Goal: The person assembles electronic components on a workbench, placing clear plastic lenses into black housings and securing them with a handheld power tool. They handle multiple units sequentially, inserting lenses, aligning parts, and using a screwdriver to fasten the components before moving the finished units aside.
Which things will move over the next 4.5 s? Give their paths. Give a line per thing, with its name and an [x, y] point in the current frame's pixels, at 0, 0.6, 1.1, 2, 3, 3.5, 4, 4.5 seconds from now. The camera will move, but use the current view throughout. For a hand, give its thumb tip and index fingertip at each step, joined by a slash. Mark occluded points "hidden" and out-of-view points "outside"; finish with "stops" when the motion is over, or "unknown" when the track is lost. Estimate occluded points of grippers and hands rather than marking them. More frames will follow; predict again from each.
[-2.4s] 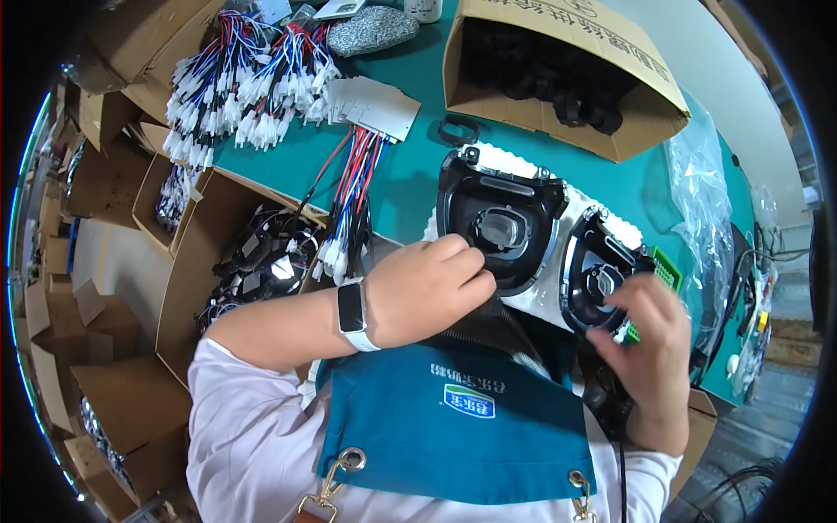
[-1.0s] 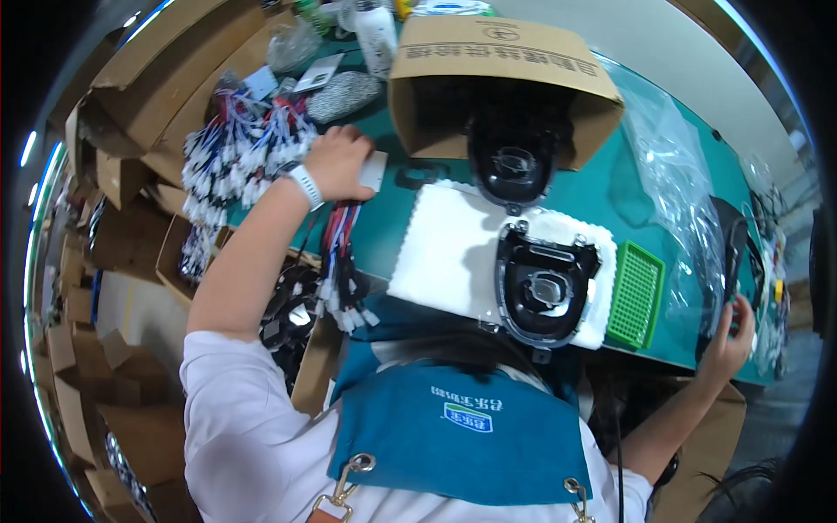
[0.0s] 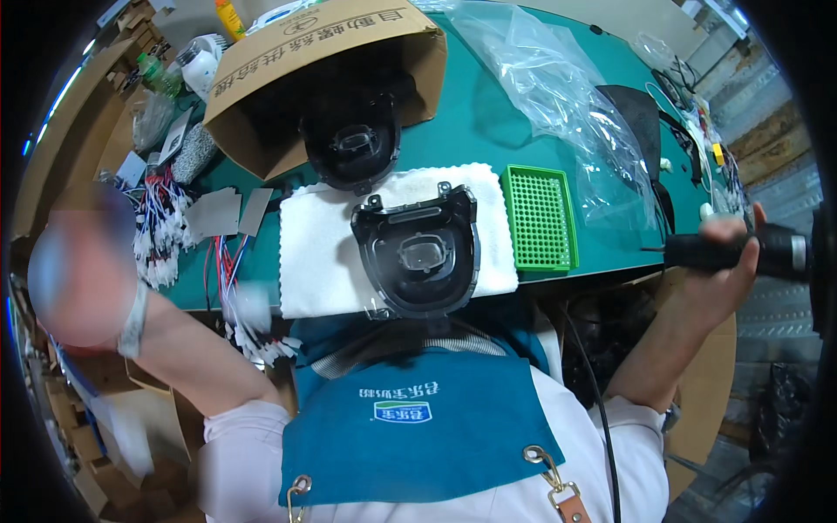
black lamp housing: [418, 255] [418, 255] [418, 255] [441, 253] [439, 255] [438, 254] [434, 253] [466, 259]
black electric screwdriver: [748, 252] [664, 226] [648, 229] [473, 227] [399, 189] [658, 237] [639, 229] [645, 246]
square LED board with wires: [55, 268] [173, 381] [346, 233] [428, 243] [426, 244] [424, 243] [425, 244] [455, 247]
left hand: [40, 315]/[41, 237] [157, 447]/[189, 431] [333, 280]/[336, 192] [449, 277]/[441, 219] [451, 274]/[445, 224] [450, 276]/[435, 220] [443, 279]/[432, 219] [476, 280]/[462, 215]
right hand: [744, 231]/[743, 194] [663, 242]/[659, 187] [640, 213]/[667, 181] [547, 223]/[548, 114] [445, 219]/[448, 110] [703, 249]/[689, 171] [666, 240]/[658, 180] [665, 239]/[681, 198]

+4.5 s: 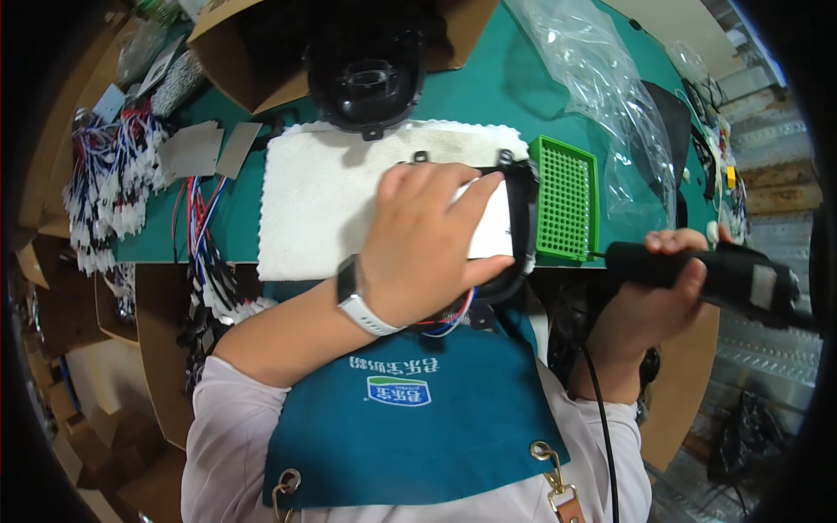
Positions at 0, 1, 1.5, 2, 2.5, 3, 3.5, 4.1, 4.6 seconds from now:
black lamp housing: [366, 78] [366, 78] [366, 78] [366, 78] [366, 78] [366, 78] [366, 78] [380, 77] [436, 189]
black lamp housing: [487, 233] [478, 219] [476, 218] [461, 219] [399, 293] [160, 316] hidden hidden hidden
black electric screwdriver: [706, 275] [595, 221] [526, 211] [574, 138] [640, 233] [660, 273] [698, 292] [724, 314] [724, 295]
square LED board with wires: [485, 220] [482, 211] [481, 210] [473, 205] [413, 302] [163, 311] hidden hidden hidden
left hand: [492, 258]/[492, 183] [462, 310]/[474, 255] [464, 310]/[470, 261] [457, 296]/[470, 240] [406, 337]/[372, 303] [164, 319]/[157, 318] [137, 280]/[125, 286] [377, 131]/[377, 128] [391, 282]/[414, 244]
right hand: [706, 264]/[720, 224] [666, 306]/[620, 87] [563, 321]/[547, 74] [581, 246]/[534, 34] [715, 307]/[724, 202] [703, 272]/[701, 179] [737, 299]/[740, 215] [737, 349]/[754, 271] [741, 310]/[754, 241]

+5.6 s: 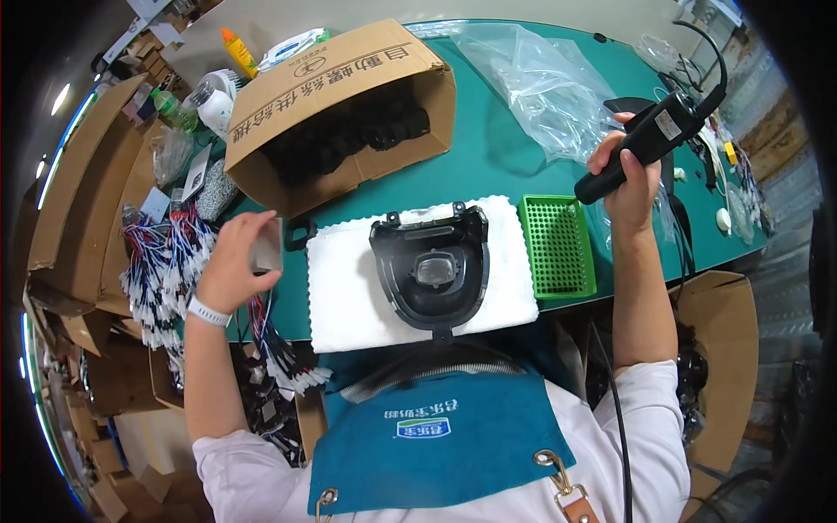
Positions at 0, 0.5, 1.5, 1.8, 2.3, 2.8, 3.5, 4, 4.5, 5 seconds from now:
black lamp housing: [433, 268] [433, 268] [466, 262] [464, 264] [465, 268] [460, 266] [451, 269] [455, 267] [462, 269] [463, 258]
black electric screwdriver: [641, 146] [632, 134] [581, 209] [566, 197] [517, 163] [668, 187] [647, 165] [651, 158] [675, 196] [396, 262]
square LED board with wires: [267, 245] [82, 325] [455, 253] [453, 253] [454, 256] [452, 259] [445, 261] [453, 259] [452, 256] [455, 253]
left hand: [268, 276]/[265, 212] [95, 346]/[67, 289] [461, 282]/[452, 227] [460, 281]/[452, 228] [464, 285]/[457, 235] [464, 288]/[450, 235] [458, 291]/[443, 236] [456, 293]/[442, 239] [448, 345]/[462, 283] [466, 334]/[464, 290]
right hand: [623, 147]/[617, 114] [600, 131]/[617, 117] [539, 225]/[549, 130] [508, 214]/[523, 140] [474, 209]/[476, 131] [664, 176]/[669, 110] [636, 168]/[638, 127] [634, 144]/[650, 130] [712, 174]/[709, 125] [475, 268]/[459, 120]

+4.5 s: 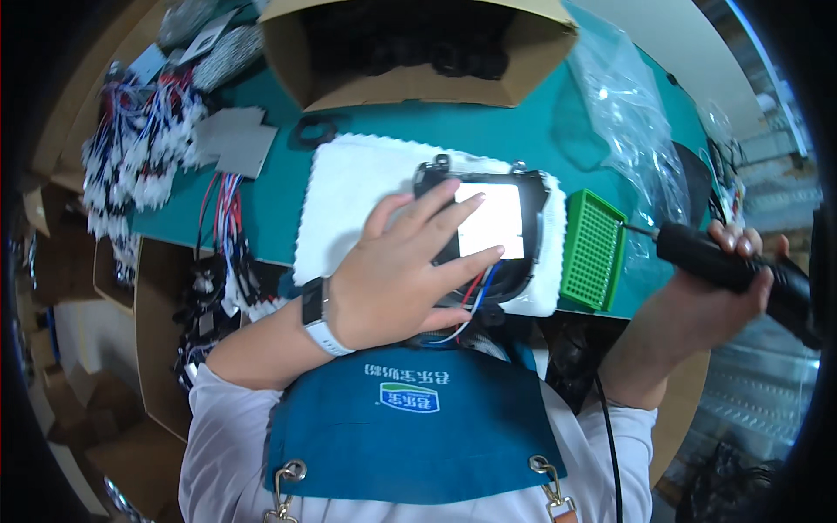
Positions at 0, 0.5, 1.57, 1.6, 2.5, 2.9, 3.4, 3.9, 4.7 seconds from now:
black lamp housing: [487, 235] [493, 225] [488, 238] [491, 235] [304, 280] [162, 349] [172, 345] hidden hidden
black electric screwdriver: [739, 272] [652, 236] [628, 167] [629, 164] [661, 230] stops
left hand: [452, 317]/[499, 256] [477, 311]/[494, 263] [474, 304]/[499, 258] [472, 302]/[498, 258] [234, 316]/[235, 270] [162, 359]/[160, 361] [149, 349]/[154, 353] [126, 321]/[126, 316] [121, 254]/[125, 225]
right hand: [765, 270]/[772, 228] [649, 285]/[666, 111] [487, 248]/[520, 83] [487, 248]/[520, 80] [678, 230]/[697, 212] [502, 270]/[506, 242] [519, 278]/[528, 255] [568, 335]/[580, 328] [544, 358]/[556, 358]

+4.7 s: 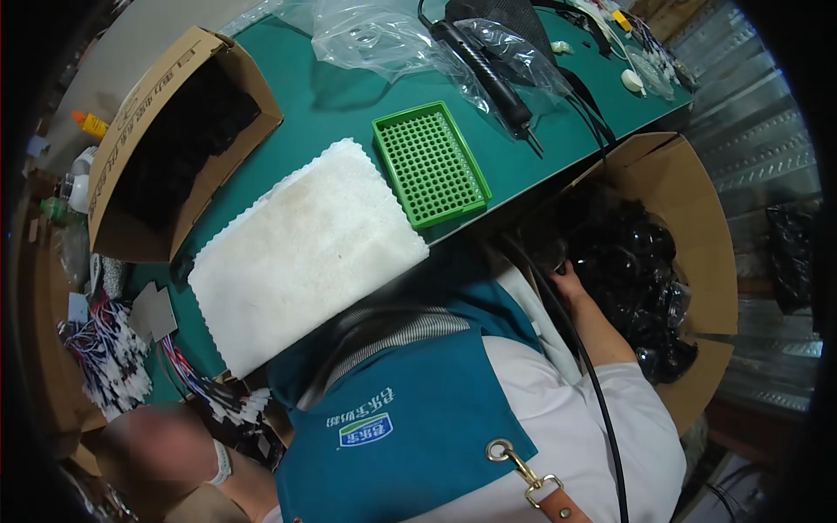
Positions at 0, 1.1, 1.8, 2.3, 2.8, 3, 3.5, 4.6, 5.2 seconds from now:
black lamp housing: hidden [718, 186] [255, 276] [276, 286] [254, 301] [243, 307] [265, 314] stops
black lamp housing: hidden [766, 177] [201, 250] [339, 197] [315, 274] [326, 260] stops
clear plastic bag: [373, 33] [373, 33] [373, 33] [373, 33] [373, 33] [353, 7] [350, 8] [363, 15] [363, 8]
left hand: [144, 436]/[134, 417] [196, 411]/[191, 341] [182, 299]/[217, 260] [229, 324]/[226, 283] [226, 340]/[189, 312] [224, 351]/[179, 305] [391, 75]/[398, 71] [390, 75]/[370, 72] [369, 61]/[353, 41]
right hand: [544, 267]/[557, 258] [751, 226]/[766, 223] [268, 221]/[203, 222] [411, 175]/[368, 152] [301, 244]/[282, 240] [392, 73]/[381, 55] [418, 71]/[405, 77] [408, 50]/[405, 46] [404, 46]/[394, 40]

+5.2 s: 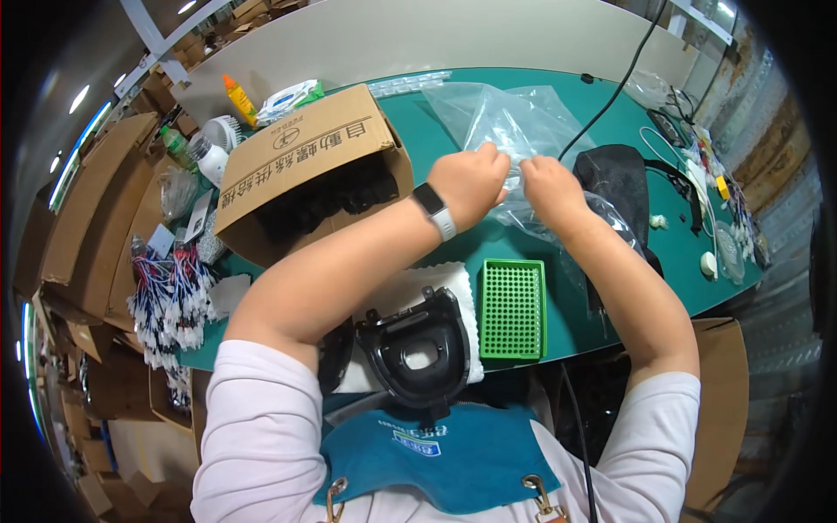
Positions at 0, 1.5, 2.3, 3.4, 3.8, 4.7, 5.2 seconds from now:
clear plastic lens: hidden [352, 320] [331, 347] [311, 350] stops
clear plastic lens: hidden hidden [547, 158] [423, 347] [423, 359] stops
clear plastic bag: [510, 137] [470, 140] [458, 195] stops
left hand: [501, 195]/[494, 173] [334, 352]/[312, 318] [319, 376]/[293, 343] [295, 366]/[290, 338] [300, 367]/[294, 339] [301, 369]/[294, 343] [307, 369]/[298, 338]
right hand: [532, 182]/[526, 173] [535, 181]/[521, 163] [541, 158]/[537, 136] [435, 361]/[418, 320] [423, 390]/[421, 338] [426, 397]/[418, 338] [434, 412]/[447, 312]

